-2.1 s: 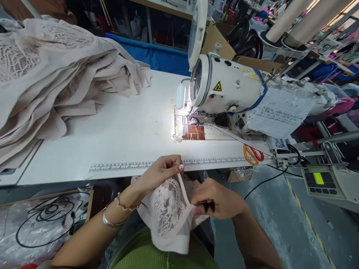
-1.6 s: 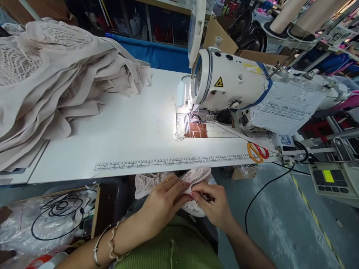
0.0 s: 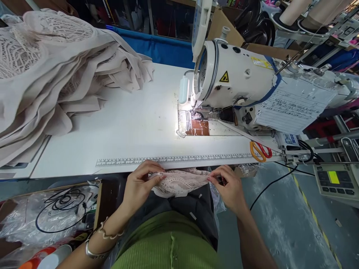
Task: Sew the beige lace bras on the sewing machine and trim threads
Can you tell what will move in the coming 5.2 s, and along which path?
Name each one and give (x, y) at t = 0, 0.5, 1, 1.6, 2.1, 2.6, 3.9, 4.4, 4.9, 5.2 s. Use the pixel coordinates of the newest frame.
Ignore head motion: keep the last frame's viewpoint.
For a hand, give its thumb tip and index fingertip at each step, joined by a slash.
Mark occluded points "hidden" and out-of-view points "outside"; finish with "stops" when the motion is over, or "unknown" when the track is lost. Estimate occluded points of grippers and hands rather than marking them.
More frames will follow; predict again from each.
beige lace bra: (181, 183) (186, 193) (191, 188) (190, 188) (191, 188) (191, 188) (187, 184) (188, 185) stops
black thread snips: (221, 180) (206, 193) (212, 186) (213, 185) (211, 183) (210, 182) (200, 192) (205, 181) (199, 174) (195, 175)
left hand: (163, 174)/(164, 176) (189, 193)/(191, 193) (187, 182)/(182, 192) (194, 179)/(193, 187) (195, 180)/(196, 185) (196, 179)/(194, 185) (190, 172)/(190, 176) (191, 172)/(192, 176) (193, 174)/(191, 180) (193, 175)/(192, 181)
right hand: (209, 174)/(210, 180) (195, 188)/(198, 194) (200, 184)/(200, 185) (200, 180)/(201, 181) (197, 179)/(199, 184) (198, 176)/(197, 182) (196, 179)/(192, 183) (194, 176)/(195, 180) (204, 169)/(196, 177) (194, 174)/(193, 176)

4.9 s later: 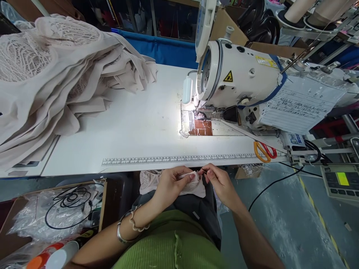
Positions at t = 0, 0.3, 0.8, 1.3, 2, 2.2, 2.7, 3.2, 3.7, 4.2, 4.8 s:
beige lace bra: (193, 185) (193, 186) (193, 186) (192, 186) (192, 186) (192, 186) (192, 186) (189, 191) (186, 183) (178, 180) (189, 184)
black thread snips: (203, 174) (199, 175) (198, 175) (198, 175) (197, 175) (198, 176) (199, 176) (222, 182) (249, 188) (237, 172) (254, 180)
left hand: (197, 173)/(195, 180) (197, 175)/(196, 181) (195, 177)/(196, 181) (195, 176)/(195, 181) (194, 176)/(196, 182) (194, 176)/(195, 181) (194, 175)/(192, 172) (181, 182)/(180, 189) (164, 172)/(162, 174) (161, 170)/(160, 170) (166, 177)/(166, 177)
right hand: (208, 168)/(200, 177) (198, 174)/(196, 176) (196, 175)/(196, 175) (195, 174)/(197, 176) (195, 175)/(195, 177) (195, 173)/(196, 177) (196, 172)/(198, 177) (219, 178)/(216, 183) (232, 177)/(229, 180) (219, 169)/(217, 172) (233, 184)/(233, 187)

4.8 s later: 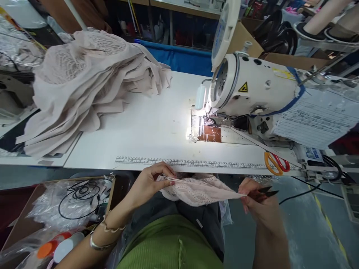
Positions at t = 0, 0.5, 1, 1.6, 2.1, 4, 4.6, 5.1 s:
beige lace bra: (196, 190) (203, 190) (201, 190) (201, 191) (198, 187) (138, 182) (130, 181) (135, 175)
black thread snips: (266, 193) (220, 197) (230, 187) (208, 187) (218, 195) (191, 175) (171, 166) (173, 177)
left hand: (175, 180)/(175, 180) (201, 188)/(202, 198) (206, 188)/(206, 192) (205, 187)/(203, 194) (203, 181)/(203, 186) (110, 169)/(111, 175) (110, 158)/(111, 159) (111, 159)/(110, 160)
right hand: (242, 195)/(242, 198) (208, 193)/(208, 198) (219, 181)/(212, 189) (204, 187)/(206, 189) (205, 189)/(207, 191) (176, 172)/(178, 179) (173, 162)/(171, 163) (180, 168)/(171, 164)

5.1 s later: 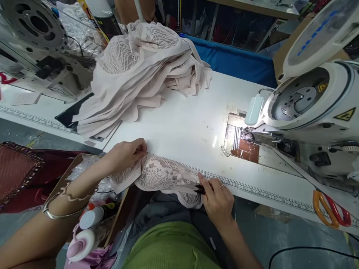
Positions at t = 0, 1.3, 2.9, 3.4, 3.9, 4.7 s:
beige lace bra: (163, 177) (193, 196) (184, 189) stops
beige lace bra: (137, 51) (137, 51) (134, 48) (164, 104) (198, 169) (205, 155)
black thread snips: (200, 190) (230, 206) (245, 182) (247, 182) (233, 191) (232, 169)
left hand: (143, 153)/(141, 153) (180, 186)/(182, 180) (157, 70)/(143, 58) unknown
right hand: (209, 182)/(200, 175) (235, 200)/(229, 200) (241, 180)/(234, 180) (245, 176)/(237, 175) (224, 193)/(217, 207) (227, 159)/(219, 174)

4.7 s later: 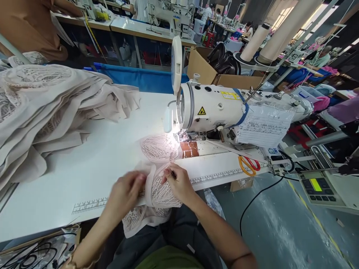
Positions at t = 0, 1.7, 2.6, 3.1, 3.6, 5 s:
beige lace bra: (157, 170) (156, 169) (178, 171) (176, 174) (177, 174) (176, 166)
black thread snips: (172, 174) (173, 182) (187, 148) (184, 152) (184, 154) (183, 148)
left hand: (145, 174)/(143, 181) (122, 133)/(113, 127) (183, 157)/(181, 145) (184, 160)/(181, 155) (184, 160)/(182, 146) (171, 150)/(179, 154)
right hand: (162, 168)/(164, 185) (177, 183)/(169, 176) (186, 147)/(187, 150) (185, 147)/(182, 147) (188, 151)/(183, 143) (186, 145)/(183, 147)

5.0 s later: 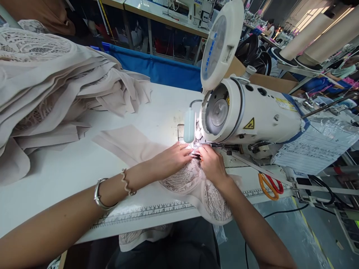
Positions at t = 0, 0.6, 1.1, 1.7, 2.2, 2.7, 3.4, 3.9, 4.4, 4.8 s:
beige lace bra: (188, 179) (189, 184) (194, 174) (195, 170) (196, 168) (197, 169) (195, 160) (195, 156) (192, 154) (194, 153)
black thread snips: (196, 155) (208, 187) (205, 167) (204, 163) (208, 163) (214, 175) (208, 162) (209, 162) (208, 162) (206, 154)
right hand: (200, 153)/(196, 155) (204, 179)/(209, 189) (210, 167)/(197, 152) (210, 163)/(197, 150) (210, 159)/(202, 153) (220, 167)/(202, 162) (215, 157)/(199, 152) (217, 161)/(200, 152) (216, 161)/(203, 153) (202, 155)/(203, 153)

